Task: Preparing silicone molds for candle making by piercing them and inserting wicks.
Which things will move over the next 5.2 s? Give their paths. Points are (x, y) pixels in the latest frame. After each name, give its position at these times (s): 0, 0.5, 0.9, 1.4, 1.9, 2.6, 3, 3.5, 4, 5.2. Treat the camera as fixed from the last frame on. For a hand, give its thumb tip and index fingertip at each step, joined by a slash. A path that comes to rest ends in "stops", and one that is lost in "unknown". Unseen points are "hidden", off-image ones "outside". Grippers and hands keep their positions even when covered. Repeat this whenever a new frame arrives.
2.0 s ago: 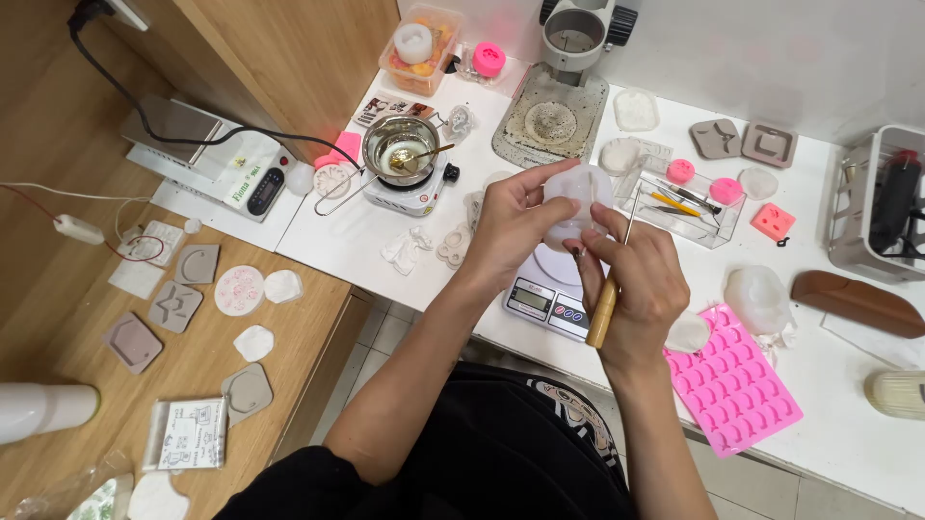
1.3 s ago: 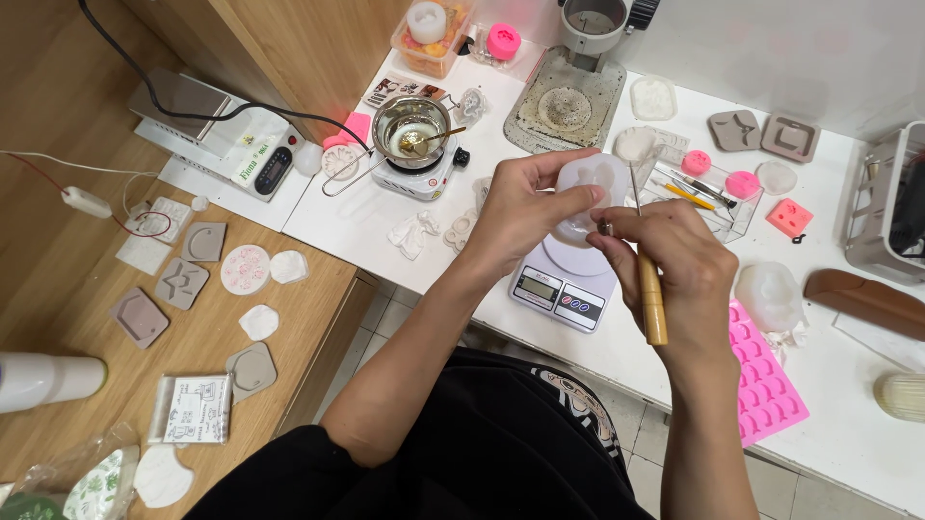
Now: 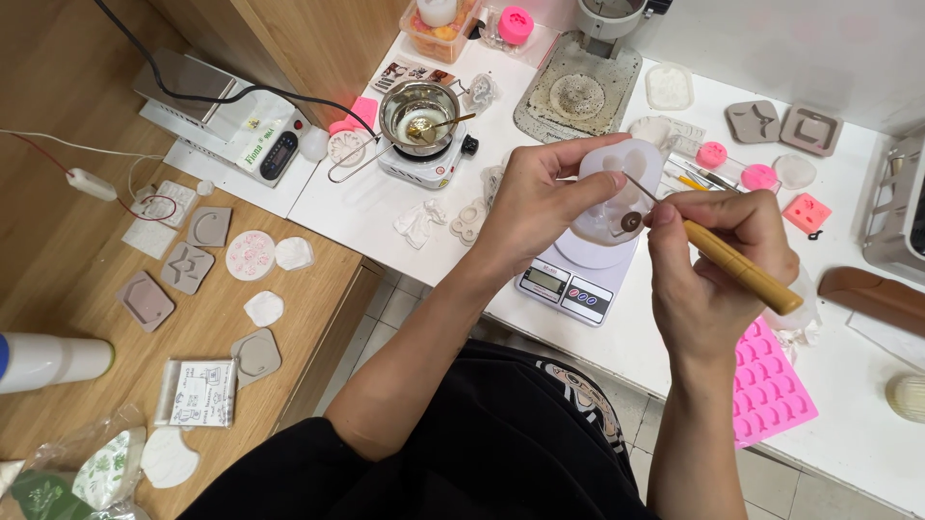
translucent white silicone mold: (617, 189) (631, 187) (632, 175) (775, 87) outside outside (753, 93) (656, 164) (713, 183) (736, 209)
awl with wooden handle: (718, 251) (794, 233) (698, 217) outside outside outside (899, 177) outside outside (845, 372)
candle wick with metal tab: (619, 231) (586, 223) (630, 227) (840, 110) outside outside (755, 180) (882, 279) (872, 450) (779, 470)
left hand: (614, 188)/(624, 142) (620, 182)/(642, 141) (641, 169)/(636, 117) outside unknown
right hand: (661, 203)/(695, 225) (757, 166)/(748, 145) (646, 201)/(667, 169) (824, 93)/(857, 65) outside outside (782, 81)/(830, 55) outside (850, 292)/(812, 264) (739, 326)/(728, 316)

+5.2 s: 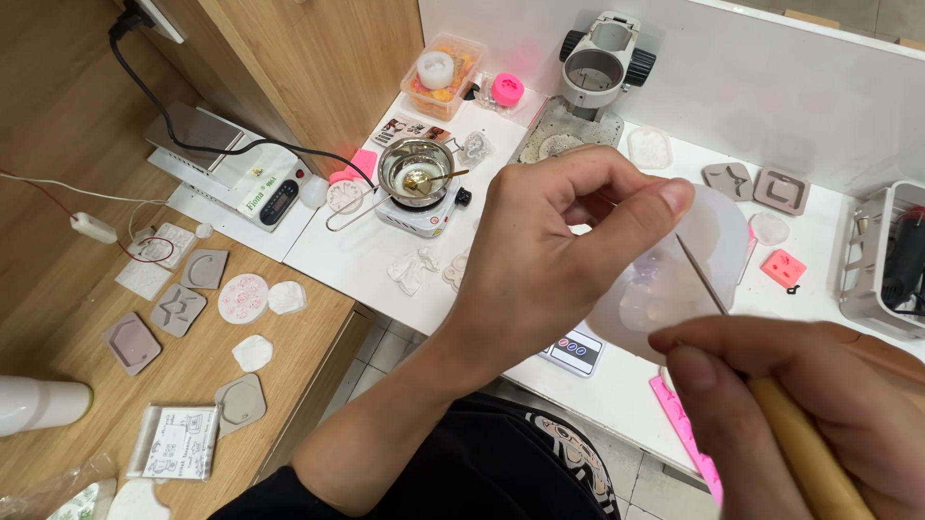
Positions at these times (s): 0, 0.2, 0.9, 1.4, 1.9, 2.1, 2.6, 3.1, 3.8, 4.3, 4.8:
translucent white silicone mold: (673, 270) (669, 273) (657, 264) (639, 250) (637, 236) (638, 233) (649, 249) (644, 252) (634, 255) (628, 257) (629, 260)
awl with wooden handle: (781, 412) (782, 407) (865, 367) (745, 311) (770, 329) (737, 323) (709, 293) (702, 296) (688, 289) (678, 294) (683, 297)
candle wick with metal tab: (731, 503) (718, 506) (673, 393) (686, 373) (674, 355) (634, 321) (644, 342) (637, 346) (623, 332) (617, 337) (619, 339)
left hand: (675, 206)/(672, 236) (680, 209)/(675, 239) (659, 199)/(655, 220) (641, 199)/(640, 207) (632, 196)/(628, 197) (627, 196)/(633, 185) (635, 220)/(652, 211) (631, 231)/(652, 212) (625, 242)/(643, 218) (609, 231)/(629, 205) (611, 233)/(629, 210)
right hand: (693, 370)/(684, 361) (684, 357)/(680, 343) (794, 298)/(780, 241) (693, 249)/(715, 235) (696, 254)/(703, 248) (670, 258)/(678, 241) (662, 247)/(677, 255) (650, 248)/(669, 262) (643, 247)/(659, 260) (635, 257)/(651, 267) (640, 257)/(656, 271)

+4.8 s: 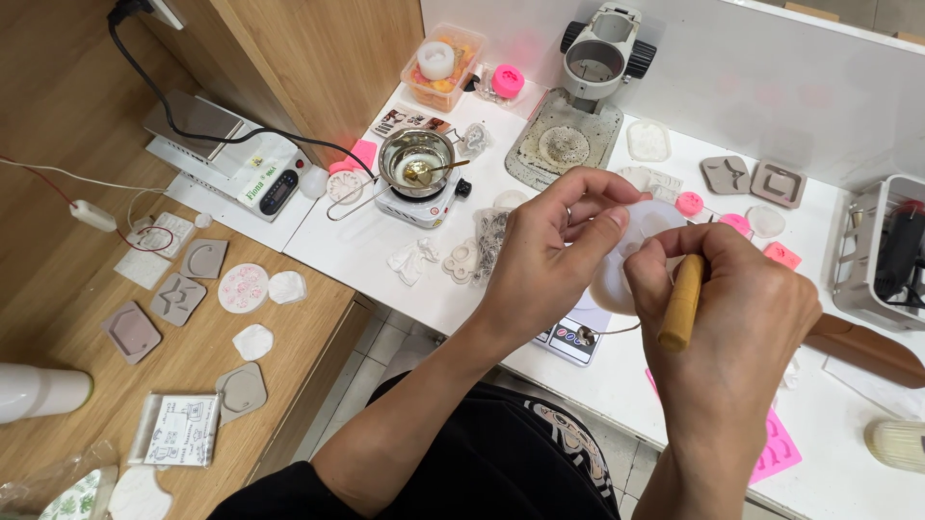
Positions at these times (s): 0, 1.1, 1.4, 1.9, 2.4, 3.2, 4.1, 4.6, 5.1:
translucent white silicone mold: (633, 251) (640, 215) (648, 229) (633, 234) (627, 224) (628, 224) (610, 239) (602, 249) (622, 233)
awl with wooden handle: (687, 289) (724, 282) (710, 285) (704, 289) (702, 284) (789, 288) (771, 286) (707, 266) (725, 250)
candle wick with metal tab: (622, 331) hidden hidden hidden hidden (685, 289) (578, 269) (604, 278) (632, 222)
left hand: (616, 224)/(634, 200) (625, 224)/(637, 150) (628, 258)/(650, 189) (623, 198)/(622, 198) (605, 195)/(591, 162) (617, 227)/(628, 213) (608, 225)/(608, 234) (616, 260)/(612, 263) (626, 251)/(591, 261)
right hand: (645, 248)/(660, 263) (672, 252)/(657, 220) (658, 247)/(677, 203) (647, 253)/(668, 211) (639, 241)/(649, 233) (704, 221)/(714, 207) (767, 201)/(700, 172) (637, 232)/(645, 202) (664, 199)/(649, 191)

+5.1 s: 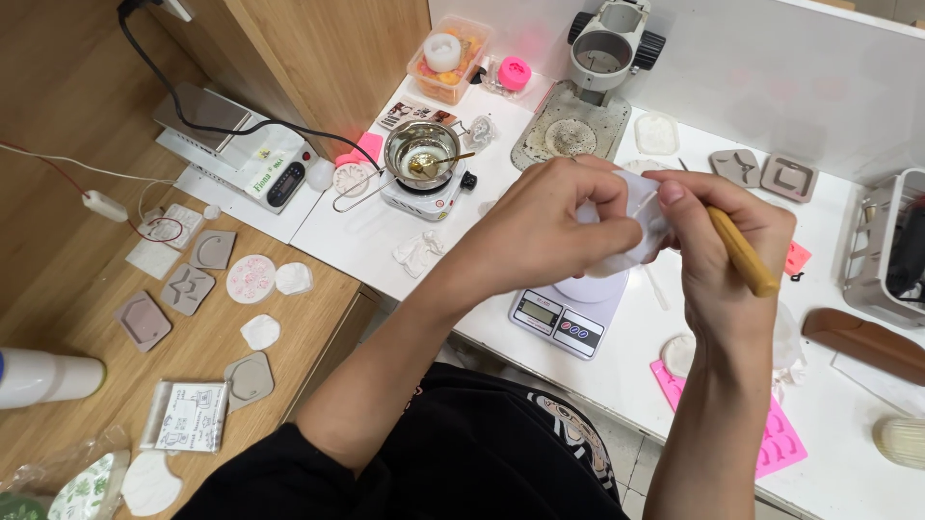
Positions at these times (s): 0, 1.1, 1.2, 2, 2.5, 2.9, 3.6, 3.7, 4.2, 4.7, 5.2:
translucent white silicone mold: (626, 222) (623, 213) (634, 220) (632, 230) (618, 233) (597, 233) (605, 229) (603, 231) (606, 235) (609, 241) (609, 242)
awl with wooden handle: (731, 240) (715, 237) (723, 243) (724, 250) (718, 253) (691, 245) (848, 264) (861, 315) (769, 281) (760, 293) (754, 293)
candle wick with metal tab: (636, 211) (637, 217) (641, 231) (639, 244) (628, 248) (602, 251) (592, 251) (587, 255) (588, 259) (601, 256) (601, 257)
left hand: (628, 239)/(594, 250) (614, 178)/(606, 129) (334, 123)/(370, 87) (406, 116)/(424, 55) (581, 179)/(593, 124) (604, 244)/(625, 175) (606, 235)/(616, 178) (602, 233)/(613, 180) (599, 230)/(617, 182) (600, 244)/(619, 191) (601, 243)/(616, 189)
right hand: (669, 188)/(654, 180) (660, 198)/(656, 199) (669, 204)/(663, 206) (668, 208)/(665, 214) (652, 208)/(648, 212) (620, 222)/(621, 216) (895, 207)/(803, 164) (765, 229)/(772, 212) (677, 235)/(689, 233) (661, 242)/(671, 246) (655, 241)/(669, 242)

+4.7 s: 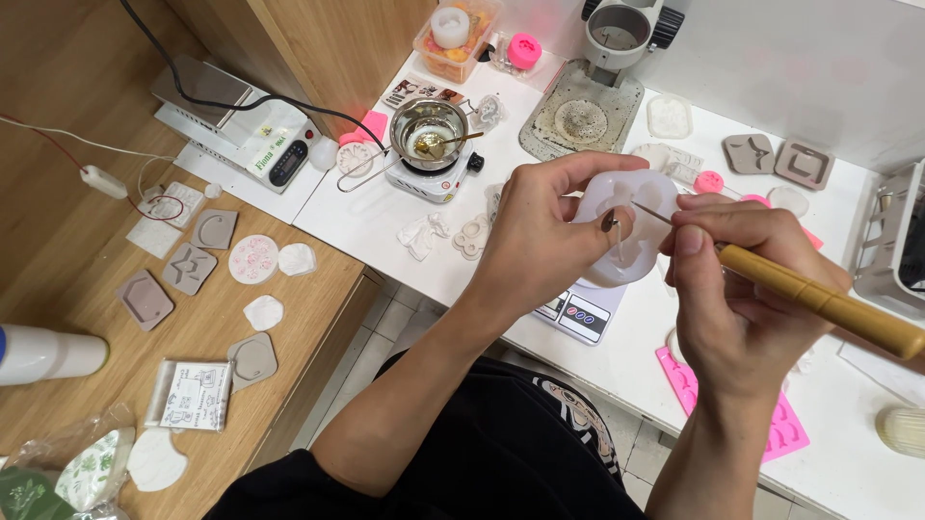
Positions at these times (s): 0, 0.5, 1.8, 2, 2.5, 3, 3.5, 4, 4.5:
awl with wooden handle: (788, 283) (782, 283) (779, 277) (776, 275) (774, 279) (768, 280) (759, 278) (775, 277) (767, 308)
candle wick with metal tab: (619, 243) (618, 243) (602, 240) (601, 237) (601, 235) (601, 233) (620, 235) (606, 235) (607, 238)
right hand: (683, 228)/(694, 232) (677, 227)/(692, 228) (676, 219)/(691, 220) (673, 222)/(686, 220) (676, 222)/(688, 220) (666, 224)/(676, 223) (653, 216)/(667, 213) (668, 220)/(682, 212) (683, 252)/(690, 230)

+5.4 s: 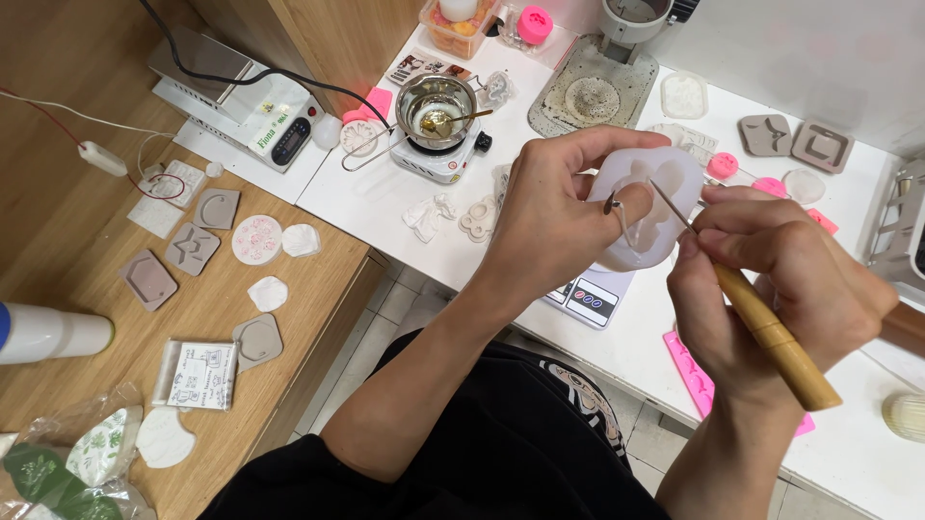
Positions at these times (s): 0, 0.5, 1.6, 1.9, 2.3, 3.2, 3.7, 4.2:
awl with wooden handle: (752, 309) (752, 310) (742, 296) (747, 302) (760, 311) (751, 310) (760, 310) (807, 300)
right hand: (685, 233)/(712, 247) (681, 236)/(712, 260) (682, 227)/(701, 238) (684, 227)/(705, 243) (691, 234)/(718, 261) (674, 220)/(704, 257) (687, 222)/(713, 259) (716, 236)/(766, 231)

